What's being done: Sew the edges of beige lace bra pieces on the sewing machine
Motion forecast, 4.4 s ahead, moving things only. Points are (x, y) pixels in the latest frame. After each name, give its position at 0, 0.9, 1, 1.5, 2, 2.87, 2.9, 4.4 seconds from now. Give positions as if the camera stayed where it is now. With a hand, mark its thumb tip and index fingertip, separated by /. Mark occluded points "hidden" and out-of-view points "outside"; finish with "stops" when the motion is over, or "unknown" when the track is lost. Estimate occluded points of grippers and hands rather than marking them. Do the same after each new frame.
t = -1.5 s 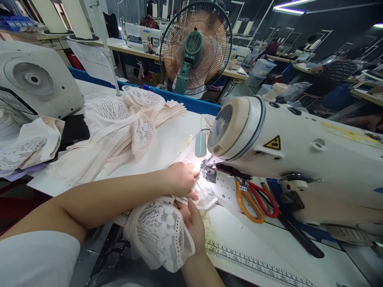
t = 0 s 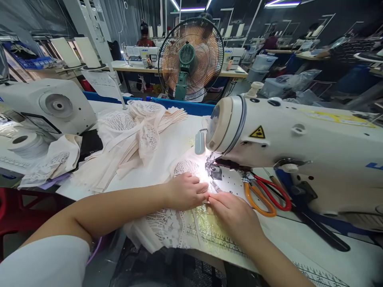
beige lace bra piece: (171, 209) (175, 191) (175, 188) (174, 177) (172, 182) (188, 190) (188, 190) (190, 185)
left hand: (205, 204)/(207, 195) (202, 184)/(202, 187) (203, 181)/(202, 184) (197, 167)/(201, 173) (188, 178)/(187, 180) (190, 182)/(193, 181) (190, 182)/(194, 181) (200, 175)/(199, 174)
right hand: (217, 203)/(210, 203) (210, 197)/(205, 192) (210, 196)/(205, 190) (210, 194)/(204, 188) (212, 195)/(205, 188) (207, 203)/(203, 192) (207, 202)/(203, 191) (208, 193)/(205, 187)

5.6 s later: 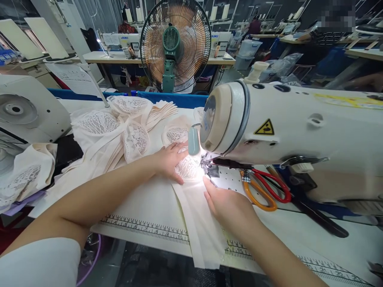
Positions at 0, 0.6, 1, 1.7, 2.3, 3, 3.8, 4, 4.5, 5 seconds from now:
beige lace bra piece: (187, 166) (194, 158) (195, 150) (189, 142) (185, 134) (184, 124) (186, 159) stops
beige lace bra piece: (121, 125) (121, 125) (121, 125) (121, 125) (121, 125) (121, 125) (121, 125) (112, 134) (71, 168) (152, 271)
right hand: (210, 193)/(204, 179) (209, 198)/(202, 185) (211, 199)/(204, 187) (220, 216)/(207, 204) (214, 200)/(204, 184) (207, 194)/(202, 174) unknown

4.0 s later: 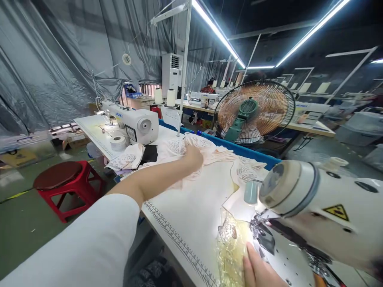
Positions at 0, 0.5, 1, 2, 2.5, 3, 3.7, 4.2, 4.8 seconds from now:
beige lace bra piece: (185, 153) (168, 163) (186, 263) (198, 286) (219, 268) (221, 276) outside outside outside

